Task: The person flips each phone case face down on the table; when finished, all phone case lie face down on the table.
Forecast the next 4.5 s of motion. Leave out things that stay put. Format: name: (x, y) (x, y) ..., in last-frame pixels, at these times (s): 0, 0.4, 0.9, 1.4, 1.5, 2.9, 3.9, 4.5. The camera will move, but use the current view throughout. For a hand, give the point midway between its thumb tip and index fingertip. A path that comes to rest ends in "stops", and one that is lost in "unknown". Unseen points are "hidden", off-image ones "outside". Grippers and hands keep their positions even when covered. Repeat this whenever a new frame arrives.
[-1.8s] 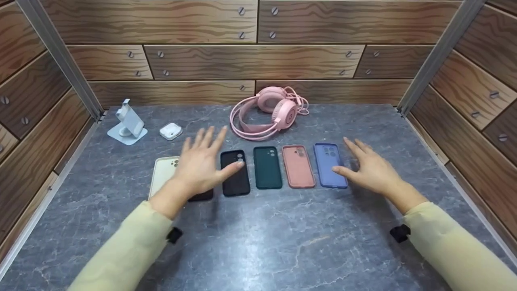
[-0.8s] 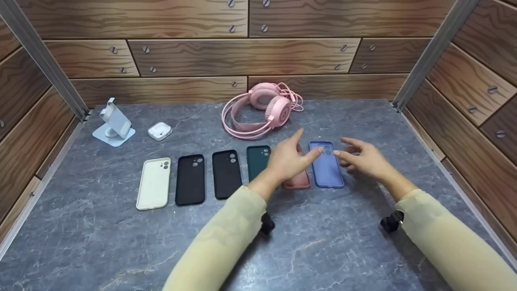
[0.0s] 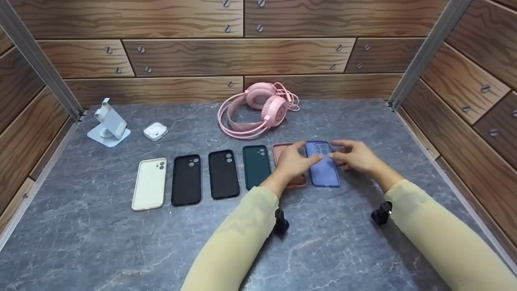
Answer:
left hand: (318, 152) (319, 158) (318, 161) (318, 162) (318, 162) (336, 160) (331, 156) (332, 157)

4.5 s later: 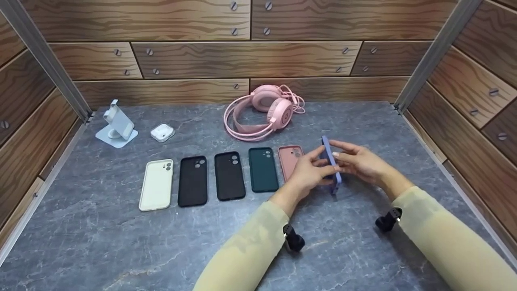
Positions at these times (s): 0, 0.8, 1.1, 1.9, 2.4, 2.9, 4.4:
left hand: (338, 160) (330, 164) (329, 164) (328, 163) (326, 163) stops

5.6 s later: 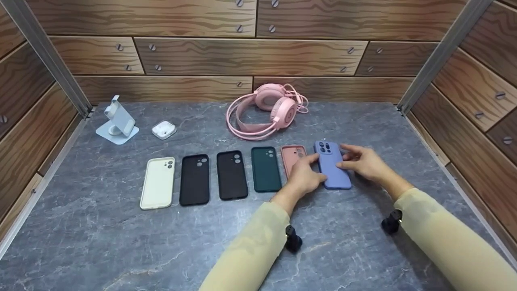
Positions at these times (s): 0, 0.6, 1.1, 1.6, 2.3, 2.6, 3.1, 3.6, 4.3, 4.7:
left hand: (328, 168) (324, 157) (300, 157) (294, 164) (296, 166) (296, 168) (297, 168) (296, 168) (296, 168) (298, 163)
right hand: (344, 158) (346, 156) (327, 154) (316, 160) (314, 166) (313, 166) (312, 167) (313, 165) (313, 162) (314, 160)

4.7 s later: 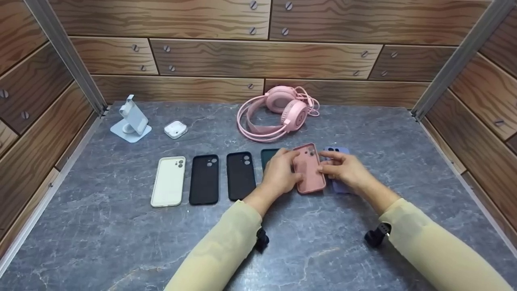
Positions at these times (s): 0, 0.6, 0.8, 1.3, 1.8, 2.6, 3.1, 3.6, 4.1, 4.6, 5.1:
left hand: (308, 166) (317, 170) (317, 171) (318, 171) (319, 171) (317, 168) (312, 166) stops
right hand: (324, 164) (324, 163) (323, 162) (322, 160) (320, 160) (316, 161) (312, 163) (313, 164) (319, 162) (323, 160) (325, 159)

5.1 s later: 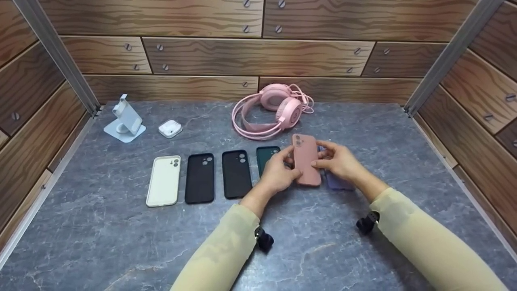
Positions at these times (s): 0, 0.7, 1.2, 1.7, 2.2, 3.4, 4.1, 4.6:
left hand: (303, 162) (304, 166) (305, 169) (304, 169) (304, 166) (272, 164) (274, 176) (273, 177)
right hand: (320, 156) (319, 159) (319, 161) (318, 163) (318, 164) (291, 163) (289, 168) (288, 171)

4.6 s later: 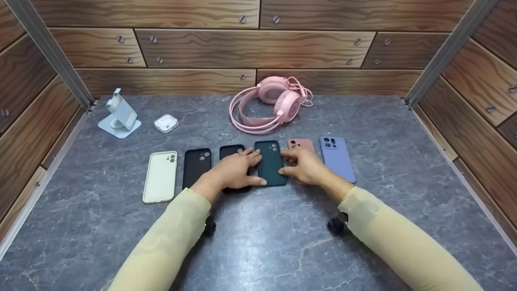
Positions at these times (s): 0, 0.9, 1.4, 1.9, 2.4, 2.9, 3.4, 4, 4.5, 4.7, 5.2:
left hand: (272, 171) (272, 171) (272, 171) (271, 170) (281, 164) (284, 160) (283, 159) (283, 158) (281, 156) (281, 156) (279, 153)
right hand: (287, 166) (290, 157) (286, 156) (285, 157) (287, 157) (286, 156) (285, 153) (284, 152) (282, 150) stops

